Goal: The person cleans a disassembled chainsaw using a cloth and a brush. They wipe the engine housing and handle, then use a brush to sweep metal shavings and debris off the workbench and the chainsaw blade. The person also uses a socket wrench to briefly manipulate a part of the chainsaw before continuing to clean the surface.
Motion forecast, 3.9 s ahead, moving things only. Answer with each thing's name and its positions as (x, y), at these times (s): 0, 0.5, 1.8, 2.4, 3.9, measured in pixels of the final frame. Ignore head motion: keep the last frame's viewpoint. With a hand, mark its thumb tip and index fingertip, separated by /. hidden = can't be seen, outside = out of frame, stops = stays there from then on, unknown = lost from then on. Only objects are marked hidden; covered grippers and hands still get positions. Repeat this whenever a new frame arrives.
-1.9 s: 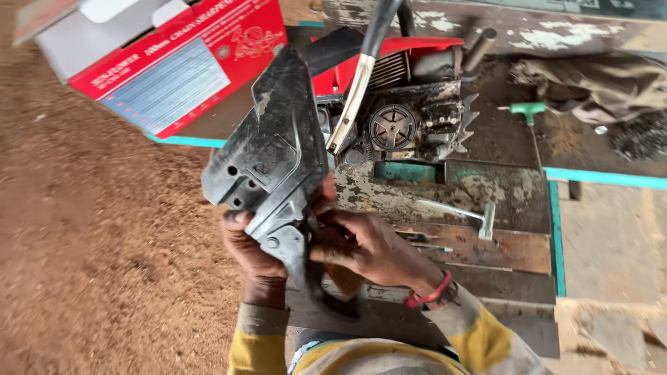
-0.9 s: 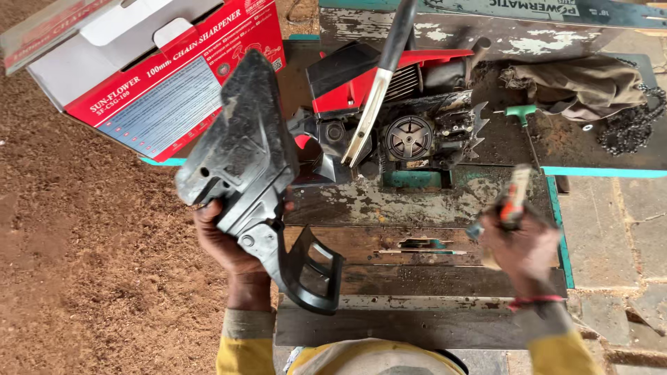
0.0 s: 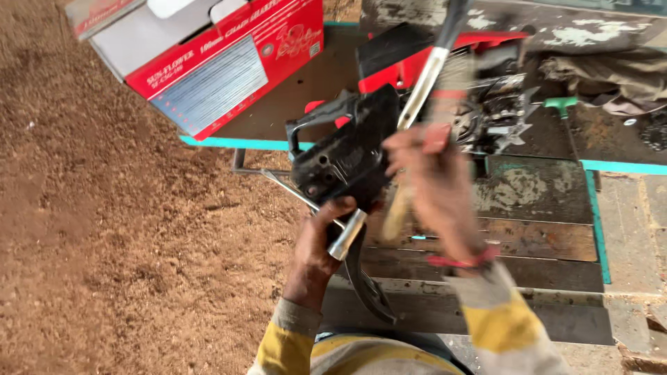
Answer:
black chainsaw side cover with brake handle: (349, 161) (245, 131) (295, 135) (316, 138) (445, 155)
silver T-shaped socket wrench: (325, 215) (241, 184) (283, 190) (299, 193) (413, 191)
paintbrush with tan bristles: (412, 172) (341, 207) (577, 235) (455, 265) (646, 329)
left hand: (346, 204)/(345, 183) (253, 174)/(250, 140) (282, 175)/(300, 144) (298, 178)/(312, 151) (406, 185)/(417, 181)
right hand: (420, 144)/(408, 150) (356, 213)/(357, 205) (484, 237)/(491, 229) (449, 265)/(455, 254) (517, 339)/(506, 312)

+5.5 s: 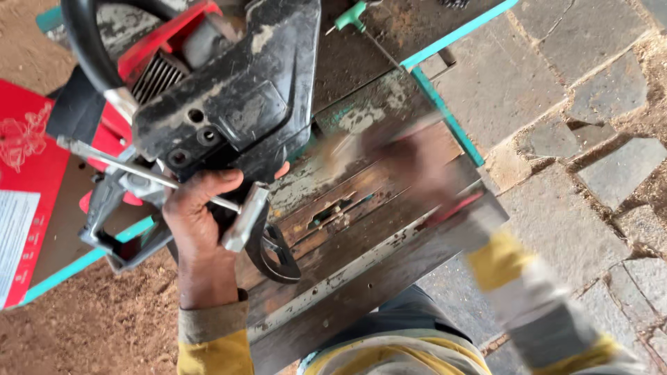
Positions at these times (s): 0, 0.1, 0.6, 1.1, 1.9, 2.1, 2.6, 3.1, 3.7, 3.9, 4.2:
black chainsaw side cover with brake handle: (245, 115) (243, 110) (315, 168) (354, 172) (382, 184) (385, 170) (336, 187) (277, 206) stops
silver T-shaped socket wrench: (193, 191) (198, 184) (271, 198) (336, 160) (388, 175) (403, 140) stops
paintbrush with tan bristles: (375, 141) (340, 171) (392, 89) (510, 62) (510, 21) outside outside (443, 14) outside (435, 7) (438, 38)
dirty brown cloth: hidden hidden outside outside outside outside outside outside outside (371, 4) (358, 53)
green T-handle hex key: (354, 21) (354, 21) (354, 21) (354, 21) (354, 21) (354, 21) (354, 21) (354, 21) (354, 21) (361, 31) (367, 41)
left hand: (226, 178)/(217, 115) (232, 174)/(222, 112) (308, 208)/(297, 161) (351, 160)/(339, 162) (366, 158)/(336, 164) (378, 127)/(350, 137) outside outside outside/(356, 7) outside/(371, 6) (348, 44)/(348, 43)
right hand: (420, 124)/(401, 131) (375, 147)/(364, 149) (398, 89)/(397, 88) (491, 66)/(486, 70) outside/(489, 5) outside outside outside outside outside (401, 18)/(414, 15)

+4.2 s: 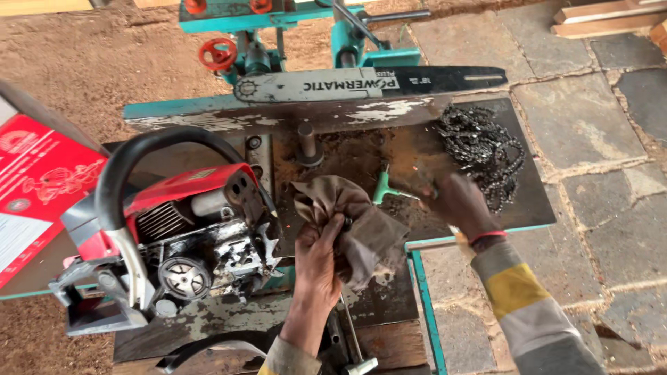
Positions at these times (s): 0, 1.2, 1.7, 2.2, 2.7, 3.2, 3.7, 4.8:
paintbrush with tan bristles: (453, 221) (418, 171) (322, 144) (295, 143) (282, 133) (288, 148) (356, 179) (422, 174)
dirty brown cloth: (349, 224) (337, 265) (304, 269) (302, 271) (321, 285) (317, 288) (314, 312) (282, 283)
green T-handle hex key: (389, 190) (320, 263) (287, 273) (290, 272) (310, 290) (305, 291) (298, 308) (249, 273)
left hand: (339, 217)/(342, 213) (336, 250)/(336, 259) (294, 258)/(302, 251) (297, 261)/(304, 257) (319, 279)/(324, 276) (315, 283)/(319, 289) (317, 307)/(321, 309) (271, 263)/(268, 272)
right hand: (424, 188)/(439, 189) (406, 143)/(410, 154) (284, 125)/(297, 136) (244, 119)/(253, 123) (286, 138)/(284, 134) (284, 145)/(291, 147) (350, 181)/(351, 164) (411, 180)/(409, 184)

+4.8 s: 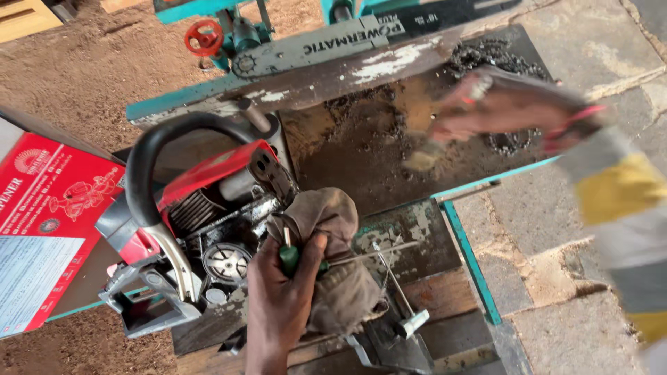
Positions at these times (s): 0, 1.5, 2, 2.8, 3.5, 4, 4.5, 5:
paintbrush with tan bristles: (446, 127) (414, 70) (447, 59) (505, 72) (510, 133) (508, 151) (422, 123) (358, 119)
dirty brown cloth: (331, 260) (297, 160) stops
green T-handle hex key: (293, 258) (291, 174) (287, 176) (283, 176) (279, 175) (283, 175) stops
left hand: (318, 242)/(316, 252) (308, 157)/(298, 145) (302, 157)/(293, 150) (299, 155)/(290, 149) (298, 153)/(287, 151) (300, 153)/(292, 154) (297, 151)/(290, 148) (301, 150)/(293, 143)
right hand: (436, 135)/(433, 140) (412, 77)/(416, 73) (440, 76)/(435, 69) (502, 80)/(498, 81) (505, 118)/(509, 120) (484, 120)/(492, 122) (403, 114)/(405, 114) (362, 112)/(368, 113)

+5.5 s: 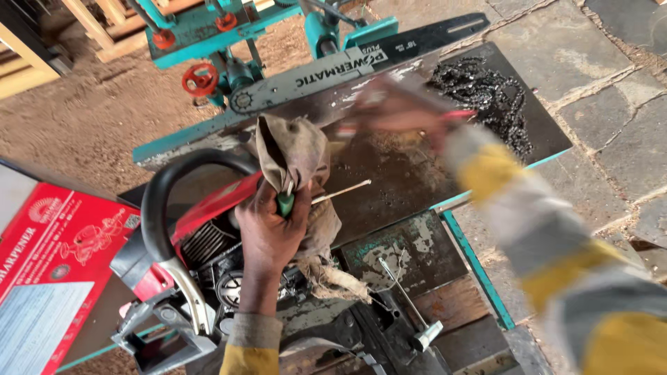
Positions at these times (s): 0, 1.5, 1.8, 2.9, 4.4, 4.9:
paintbrush with tan bristles: (354, 115) (359, 204) (489, 129) (479, 103) (430, 138) (441, 181)
dirty brown cloth: (300, 187) (291, 191) (286, 192) (288, 197) (284, 194) (314, 197)
green T-handle hex key: (289, 204) (276, 204) (271, 207) (273, 211) (271, 205) (304, 199)
left hand: (303, 182)/(295, 180) (298, 186)/(290, 189) (295, 187)/(290, 188) (304, 188)/(298, 188) (302, 188)/(291, 191) (343, 184)/(321, 192)
right hand: (363, 138)/(366, 138) (362, 208)/(353, 201) (474, 130)/(473, 136) (477, 106)/(473, 111) (439, 148)/(438, 144) (449, 185)/(440, 180)

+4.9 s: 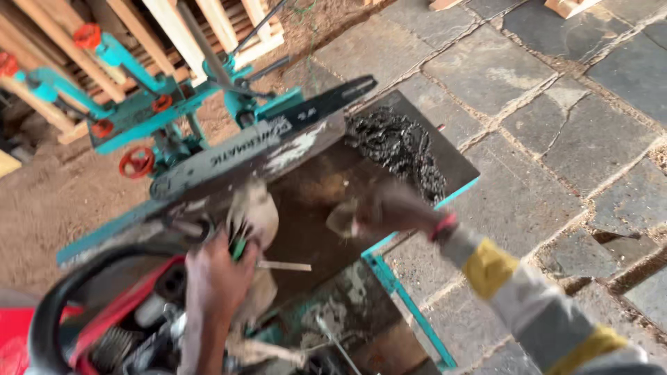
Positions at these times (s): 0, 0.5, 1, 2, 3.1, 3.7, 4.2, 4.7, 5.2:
paintbrush with tan bristles: (360, 217) (437, 196) (477, 134) (488, 72) (478, 148) (450, 168) (466, 215) (426, 153) (479, 137)
dirty brown cloth: (253, 245) (358, 262) (306, 188) stops
green T-handle hex key: (241, 250) (334, 244) (316, 182) (329, 170) stops
saw chain: (401, 148) (401, 148) (401, 148) (392, 135) (380, 146) (375, 151) (372, 152) (376, 158) (408, 148)
left hand: (252, 241)/(233, 252) (353, 249)/(329, 255) (381, 173)/(356, 143) (404, 152)/(401, 139) (387, 158)/(382, 148) (386, 162)/(380, 152) (359, 167)/(344, 147) (347, 197)/(334, 179) (347, 183)/(336, 174)
right hand: (365, 220)/(361, 215) (472, 173)/(444, 190) (475, 139)/(469, 134) (477, 70)/(470, 84) (478, 145)/(488, 159) (452, 171)/(456, 181) (452, 197)/(463, 216) (358, 165)/(354, 130) (415, 155)/(400, 128)

